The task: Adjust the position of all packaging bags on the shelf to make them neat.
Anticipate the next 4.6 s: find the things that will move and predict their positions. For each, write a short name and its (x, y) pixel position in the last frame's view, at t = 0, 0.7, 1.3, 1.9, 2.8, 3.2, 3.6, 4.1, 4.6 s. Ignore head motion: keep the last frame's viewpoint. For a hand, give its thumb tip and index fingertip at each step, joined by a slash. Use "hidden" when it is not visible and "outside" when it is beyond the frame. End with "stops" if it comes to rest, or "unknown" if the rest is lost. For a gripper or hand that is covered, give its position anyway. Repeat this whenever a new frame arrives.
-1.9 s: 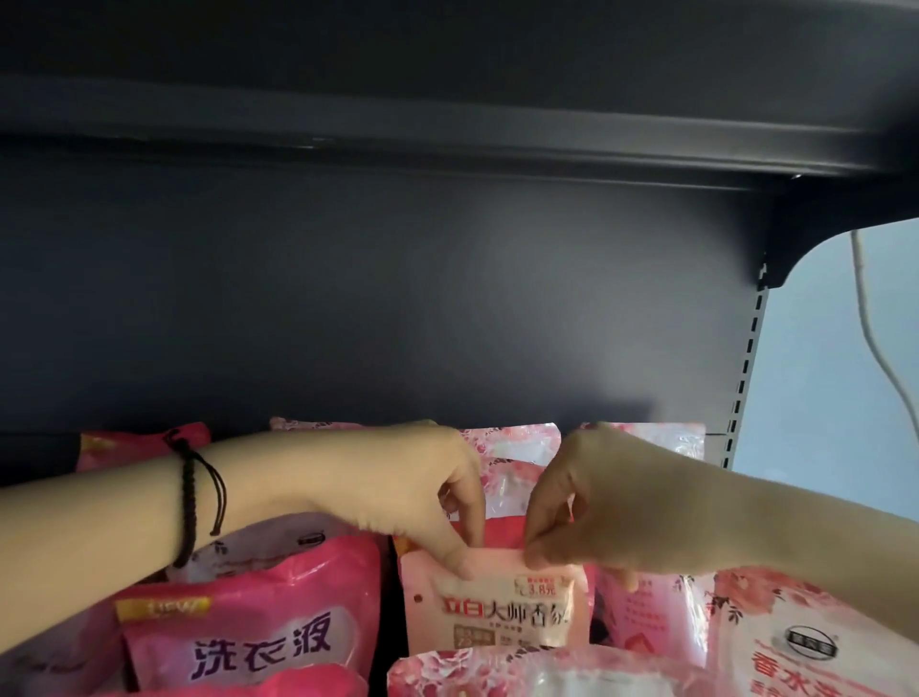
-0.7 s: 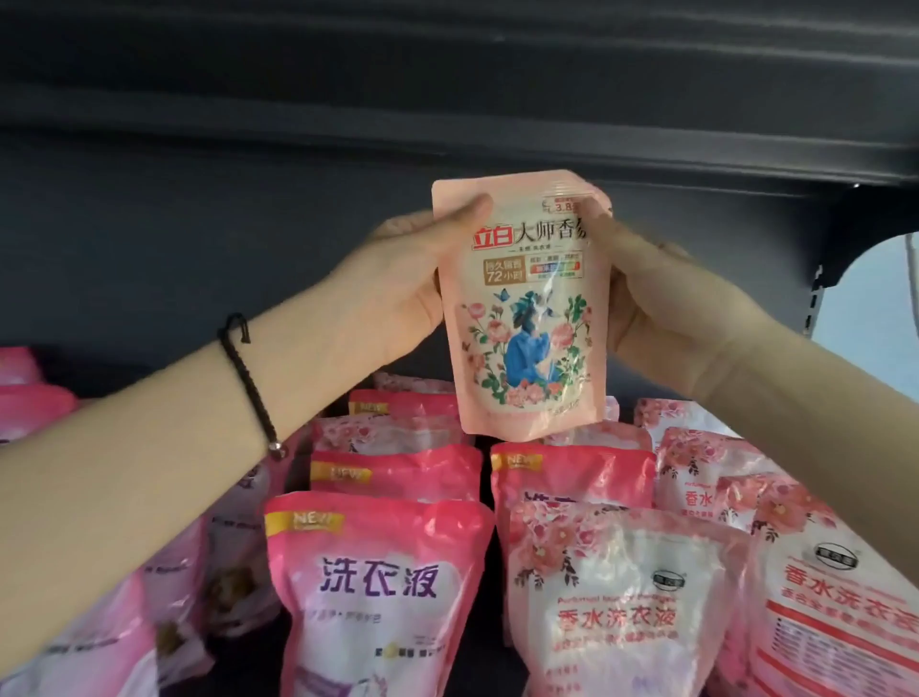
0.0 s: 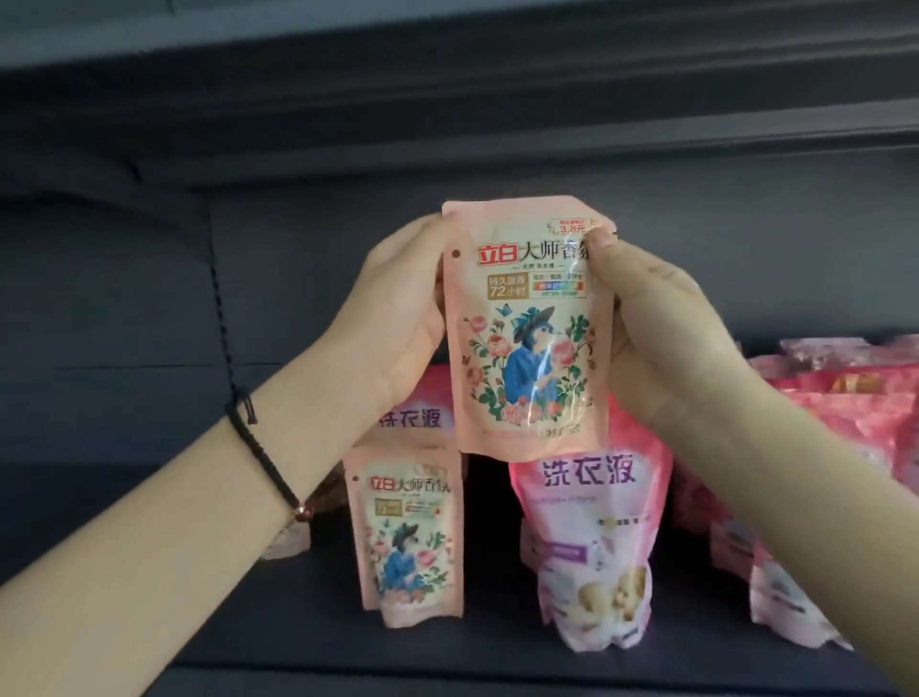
small peach detergent pouch: (528, 328) (220, 499) (227, 513) (238, 495) stops
bright pink detergent pouch: (416, 410) (416, 410) (416, 410) (416, 410) (400, 325) (415, 265) (441, 243) (580, 439) (613, 554)
left hand: (463, 224)/(494, 225) (181, 439)/(198, 428) (192, 465)/(203, 458) (317, 376)/(328, 368) (386, 259)/(385, 263) (375, 185)/(380, 192) (373, 139)/(408, 160) (487, 287)/(522, 315) (534, 429)/(560, 465)
right hand: (587, 238)/(540, 250) (273, 430)/(251, 426) (274, 461)/(265, 461) (382, 347)/(365, 339) (447, 275)/(448, 273) (453, 187)/(442, 188) (495, 124)/(484, 127) (642, 293)/(622, 297) (686, 432)/(669, 448)

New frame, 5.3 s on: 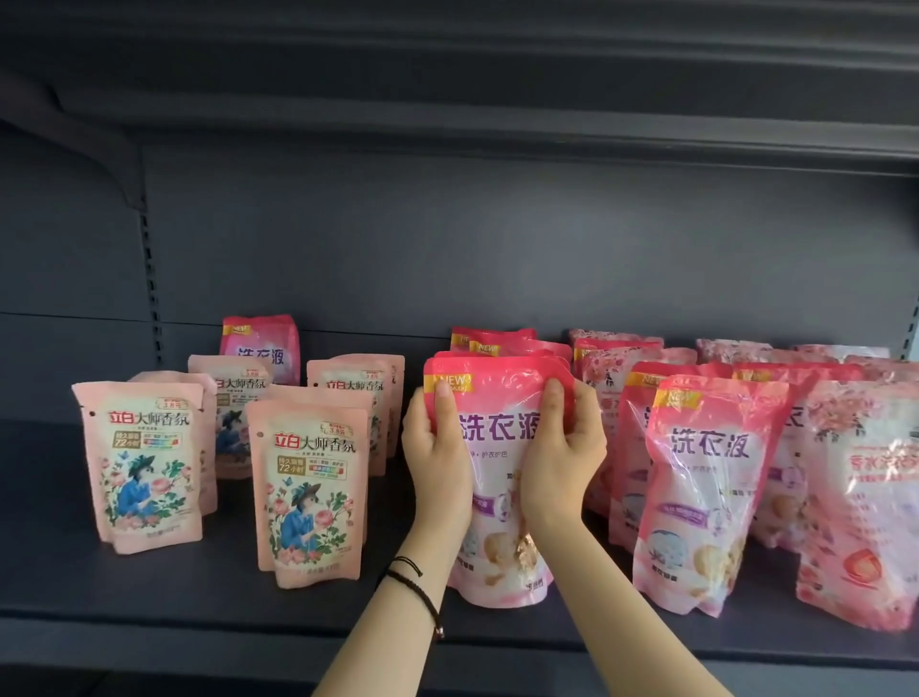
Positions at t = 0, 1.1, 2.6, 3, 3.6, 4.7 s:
bright pink detergent pouch: (498, 474) (531, 467) stops
pale pink floral detergent pouch: hidden hidden (654, 282) (680, 231) outside (865, 490)
left hand: (444, 383)/(462, 406) (503, 338)/(509, 327) (640, 210)/(631, 226) (655, 149)/(664, 169) (902, 201)/(898, 232) (843, 418)/(863, 441)
right hand: (559, 384)/(543, 383) (602, 345)/(589, 325) (703, 192)/(678, 206) (766, 116)/(726, 148) outside outside

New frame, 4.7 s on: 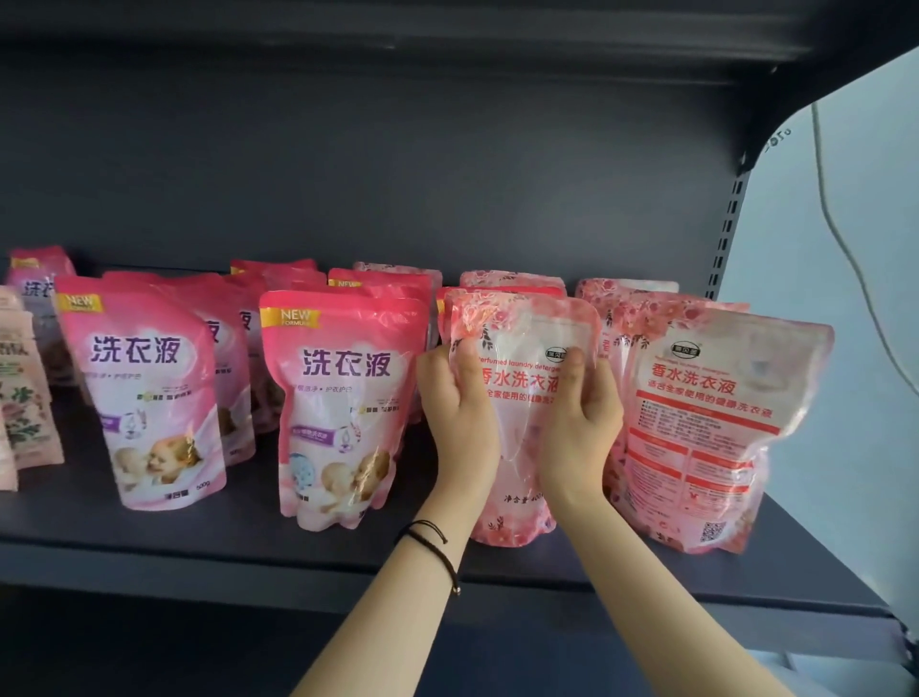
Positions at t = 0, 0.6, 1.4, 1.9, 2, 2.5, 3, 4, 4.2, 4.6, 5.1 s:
bright pink detergent pouch: (500, 292) (500, 292) (499, 292) (467, 188) (453, 178) (389, 128) (351, 201) (382, 407) (380, 407) (389, 399) (393, 405)
left hand: (469, 340)/(481, 363) (499, 307)/(505, 303) (470, 269)/(460, 273) (410, 99)/(420, 117) (397, 115)/(412, 130) (282, 31)/(313, 56) (180, 85)/(232, 136) (258, 348)/(288, 384) (264, 345)/(289, 357) (273, 361)/(287, 353) (286, 314)/(299, 278)
right hand: (576, 353)/(562, 391) (551, 327)/(553, 320) (538, 285)/(547, 284) (494, 67)/(488, 69) (484, 48)/(475, 52) outside (383, 40)/(378, 88) (270, 469)/(363, 386) (295, 450)/(348, 384) (305, 433)/(350, 375) (380, 324)/(374, 256)

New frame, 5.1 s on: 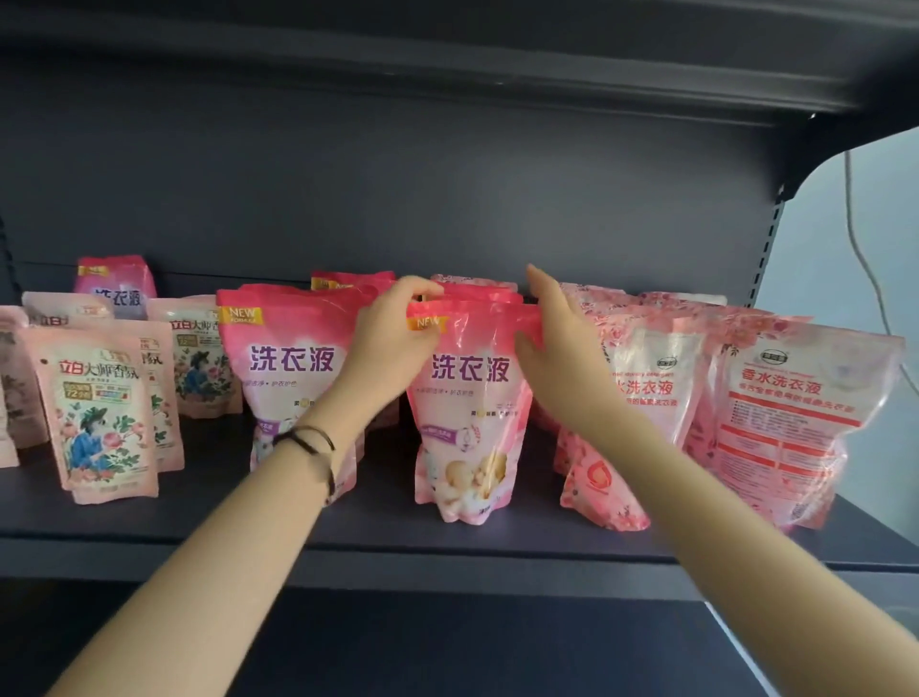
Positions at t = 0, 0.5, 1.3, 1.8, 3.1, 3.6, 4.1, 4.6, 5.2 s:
pale pink floral detergent pouch: (474, 282) (474, 284) (474, 288) (479, 209) (661, 249) (654, 434) (631, 416) (628, 416) (640, 423)
left hand: (437, 325)/(448, 293) (466, 263)/(453, 276) (452, 283)/(448, 284) (456, 141)/(457, 147) (599, 121)/(613, 157) (606, 378)/(576, 336) (591, 376)/(566, 339) (591, 377)/(567, 340) (659, 384)/(659, 341)
right hand: (529, 334)/(521, 275) (502, 301)/(503, 304) (499, 288)/(499, 285) (509, 157)/(506, 159) (726, 167)/(700, 185) (705, 371)/(696, 392) (687, 364)/(671, 382) (681, 367)/(671, 393) (669, 402)/(686, 374)

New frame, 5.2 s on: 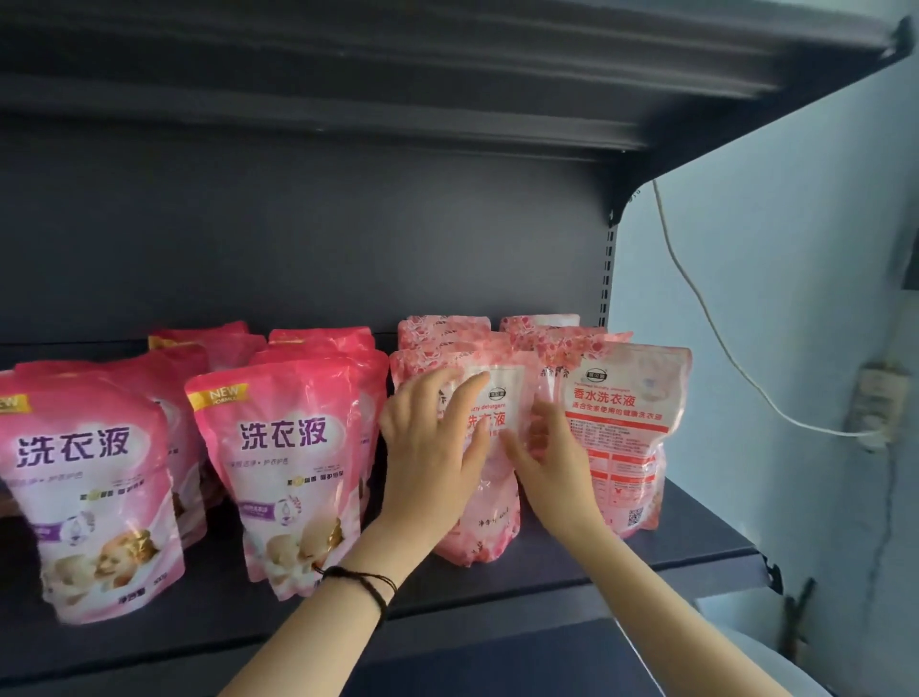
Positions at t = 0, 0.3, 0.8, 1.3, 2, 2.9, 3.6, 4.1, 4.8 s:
pale pink floral detergent pouch: (481, 457) (459, 463) stops
pale pink floral detergent pouch: (625, 434) (625, 434) (622, 440) (611, 435) (623, 447) (629, 432) (624, 450) (619, 458) (588, 407)
left hand: (479, 420)/(478, 377) (536, 353)/(536, 339) (605, 354)/(598, 354) (595, 354)/(586, 363) (615, 318)/(606, 356) (622, 351)/(625, 347) (605, 374)/(603, 359) (621, 385)/(622, 379) (589, 323)/(575, 331)
right hand: (503, 432)/(517, 403) (616, 354)/(603, 356) (656, 368)/(662, 365) (639, 363)/(652, 361) (628, 354)/(638, 361) (699, 372)/(694, 365) (662, 363)/(673, 367) (679, 385)/(687, 380) (605, 293)/(611, 300)

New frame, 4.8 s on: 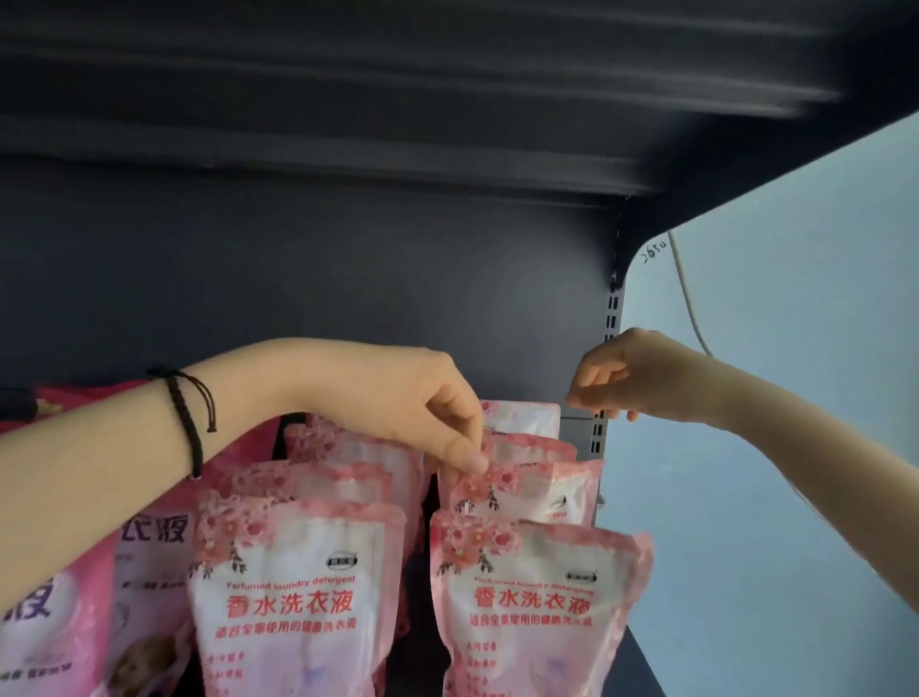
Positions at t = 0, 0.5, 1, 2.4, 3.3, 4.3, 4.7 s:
pale pink floral detergent pouch: (520, 420) (506, 426) (515, 399) (502, 418) (494, 428) (501, 415) (501, 415)
pale pink floral detergent pouch: (528, 450) (528, 450) (528, 450) (528, 450) (528, 450) (510, 453) (495, 451)
left hand: (490, 471)/(471, 478) (494, 405)/(498, 390) (505, 359)/(507, 365) (491, 382)/(481, 382) (451, 391)/(455, 391) (465, 421)/(472, 420) (290, 409)/(293, 414)
right hand: (568, 399)/(575, 411) (530, 416)/(529, 403) (542, 346)/(553, 335) (543, 399)/(562, 413) (539, 410)/(543, 417) (526, 420)/(539, 427) (507, 414)/(512, 419)

